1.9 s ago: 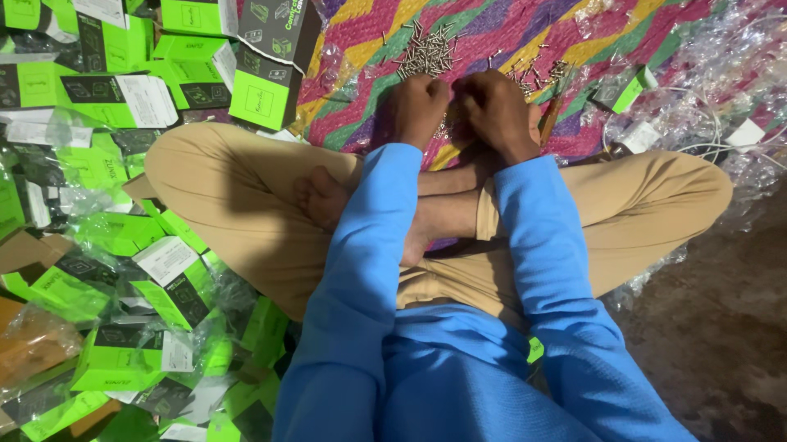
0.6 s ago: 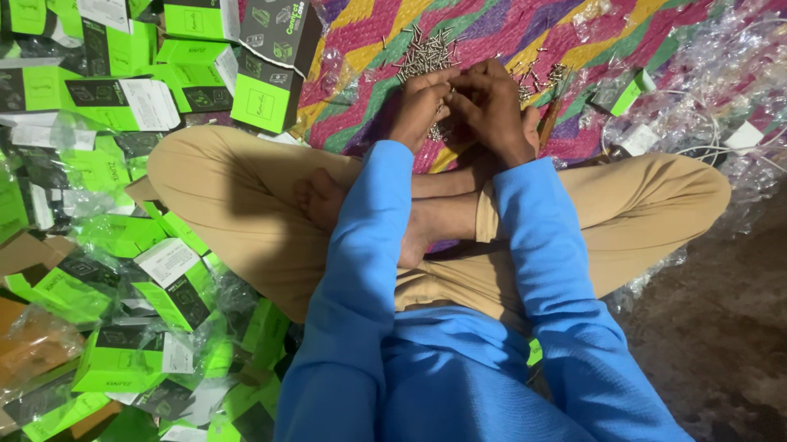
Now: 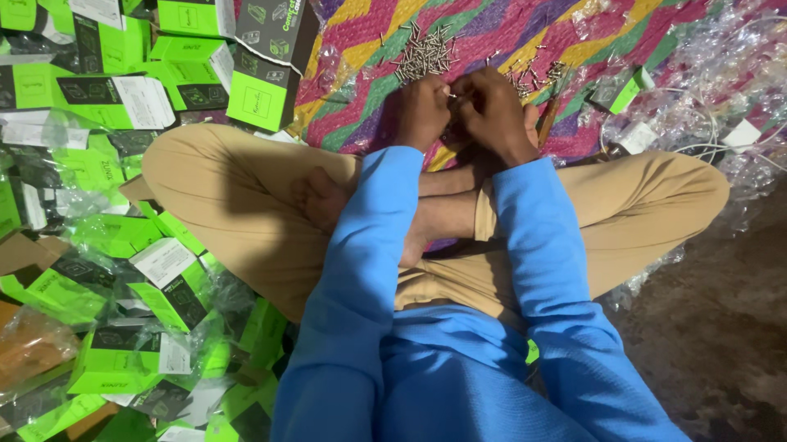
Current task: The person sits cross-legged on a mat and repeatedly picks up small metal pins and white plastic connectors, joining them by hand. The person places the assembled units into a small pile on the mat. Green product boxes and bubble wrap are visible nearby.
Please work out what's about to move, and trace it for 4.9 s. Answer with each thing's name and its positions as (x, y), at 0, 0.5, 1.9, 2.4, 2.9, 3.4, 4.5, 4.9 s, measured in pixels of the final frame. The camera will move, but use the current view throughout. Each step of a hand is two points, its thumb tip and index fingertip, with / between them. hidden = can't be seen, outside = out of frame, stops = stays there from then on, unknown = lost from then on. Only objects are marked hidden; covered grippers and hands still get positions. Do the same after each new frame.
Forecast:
left hand: (449, 85)/(445, 90) (445, 95)/(446, 94) (457, 74)/(455, 71) (450, 94)/(438, 98) (442, 91)/(433, 96) (444, 83)/(437, 102) (434, 55)/(427, 91) (445, 69)/(459, 69)
right hand: (460, 98)/(455, 88) (463, 98)/(458, 92) (456, 82)/(455, 77) (460, 96)/(459, 87) (458, 96)/(455, 89) (447, 87)/(449, 90) (449, 106)/(450, 103) (447, 97)/(447, 86)

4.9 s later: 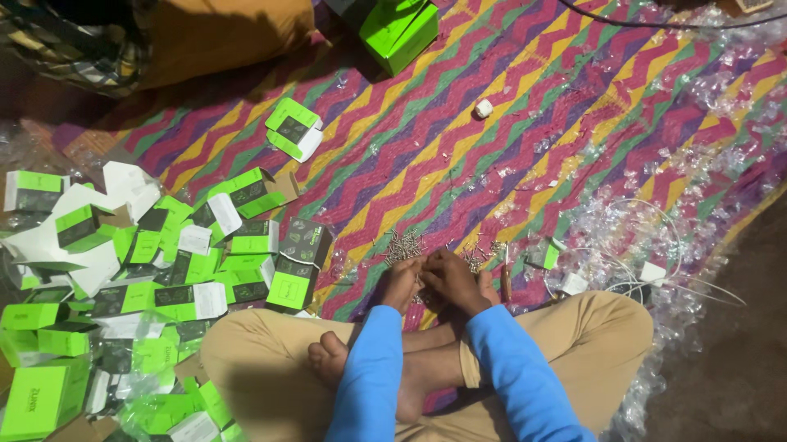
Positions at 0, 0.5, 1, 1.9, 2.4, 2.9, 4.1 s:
small metal pins: hidden hidden hidden hidden (428, 274) (412, 274) (428, 270)
left hand: (420, 256)/(431, 255) (427, 258)/(436, 256) (425, 260)/(431, 265) (429, 263)/(429, 265) (425, 269)/(424, 274) (402, 246)/(419, 256) (427, 265)/(424, 270)
right hand: (423, 274)/(423, 267) (428, 259)/(425, 254) (431, 265)/(429, 258) (439, 262)/(436, 259) (435, 271)/(431, 267) (426, 267)/(424, 255) (443, 263)/(438, 258)

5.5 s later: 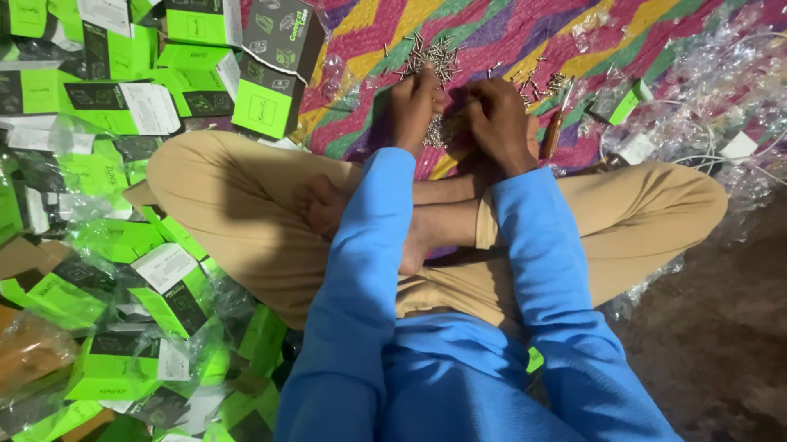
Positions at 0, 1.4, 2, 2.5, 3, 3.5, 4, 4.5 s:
left hand: (433, 62)/(445, 81) (462, 91)/(459, 94) (453, 102)/(450, 106) (430, 65)/(449, 72) (459, 79)/(468, 83) (459, 102)/(449, 112) stops
right hand: (467, 98)/(463, 86) (479, 100)/(471, 90) (475, 101)/(470, 93) (445, 106)/(450, 83) (459, 88)/(460, 77) (464, 103)/(460, 97) (464, 104)/(461, 96) (456, 108)/(454, 102)

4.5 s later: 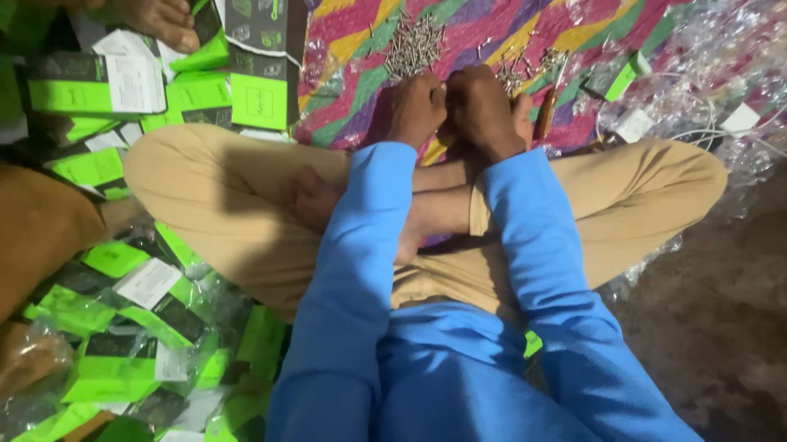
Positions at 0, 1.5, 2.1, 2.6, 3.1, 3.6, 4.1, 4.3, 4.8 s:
left hand: (447, 80)/(438, 89) (431, 56)/(433, 22) (427, 52)/(437, 25) (433, 81)/(428, 82) (436, 90)/(430, 92) (441, 87)/(435, 90) (442, 86)/(436, 91) (428, 71)/(422, 84) (438, 53)/(451, 69)
right hand: (446, 88)/(444, 82) (436, 98)/(434, 79) (434, 86)/(438, 75) (448, 91)/(445, 69) (445, 97)/(446, 93) (446, 92)/(443, 84) (456, 87)/(454, 85) (483, 72)/(487, 53) (502, 64)/(498, 55)

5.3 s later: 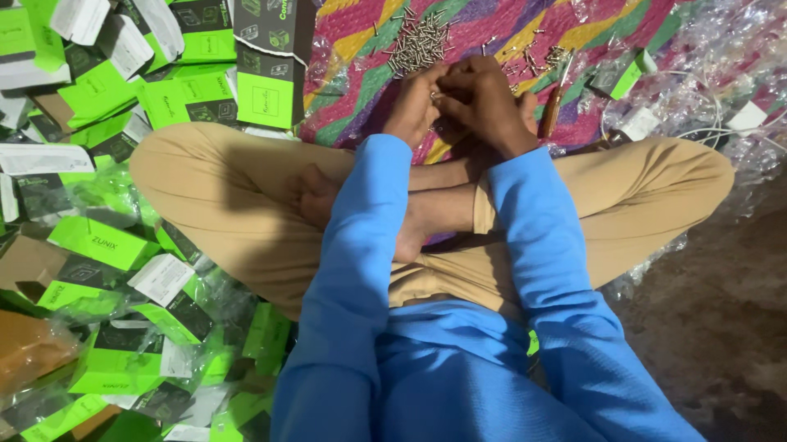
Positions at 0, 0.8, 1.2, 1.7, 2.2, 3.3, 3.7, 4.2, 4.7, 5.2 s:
left hand: (446, 52)/(460, 59) (447, 78)/(446, 95) (445, 83)/(441, 86) (445, 90)/(441, 90) (444, 93)/(439, 91) (448, 68)/(459, 60) (451, 64)/(454, 72) (454, 78)/(460, 79) (442, 84)/(443, 87) (434, 107)/(435, 102)
right hand: (439, 102)/(437, 79) (449, 97)/(455, 89) (452, 96)/(452, 82) (455, 89)/(450, 82) (461, 101)/(447, 86) (447, 79)/(450, 72) (450, 79)/(448, 62) (458, 71)/(457, 65) (454, 85)/(452, 80) (445, 90)/(448, 83)

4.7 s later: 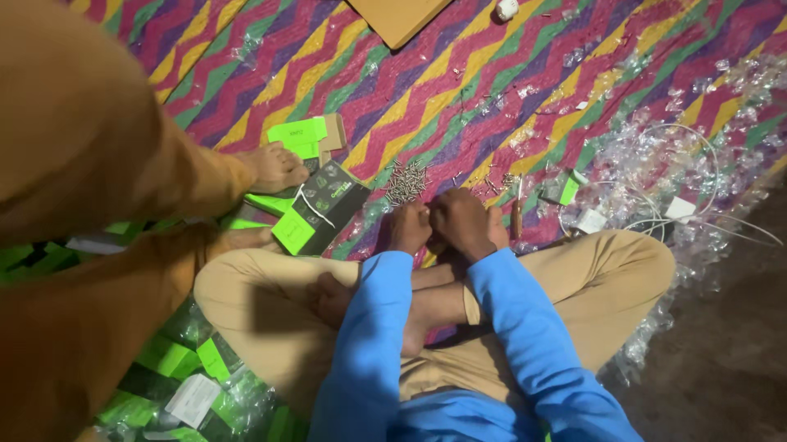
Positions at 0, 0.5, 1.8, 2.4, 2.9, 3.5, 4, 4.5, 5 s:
left hand: (428, 208)/(429, 210) (424, 225)/(424, 222) (423, 201)/(433, 187) (437, 201)/(440, 206) (427, 208)/(426, 212) (423, 203)/(421, 206) (428, 204)/(424, 207) (404, 180)/(414, 193) (411, 192)/(415, 188)
right hand: (435, 208)/(433, 205) (428, 212)/(430, 207) (423, 219)/(423, 210) (434, 206)/(435, 202) (445, 206)/(441, 203) (442, 204)/(436, 199) (435, 215)/(428, 207) (440, 201)/(436, 193) (425, 242)/(424, 232)

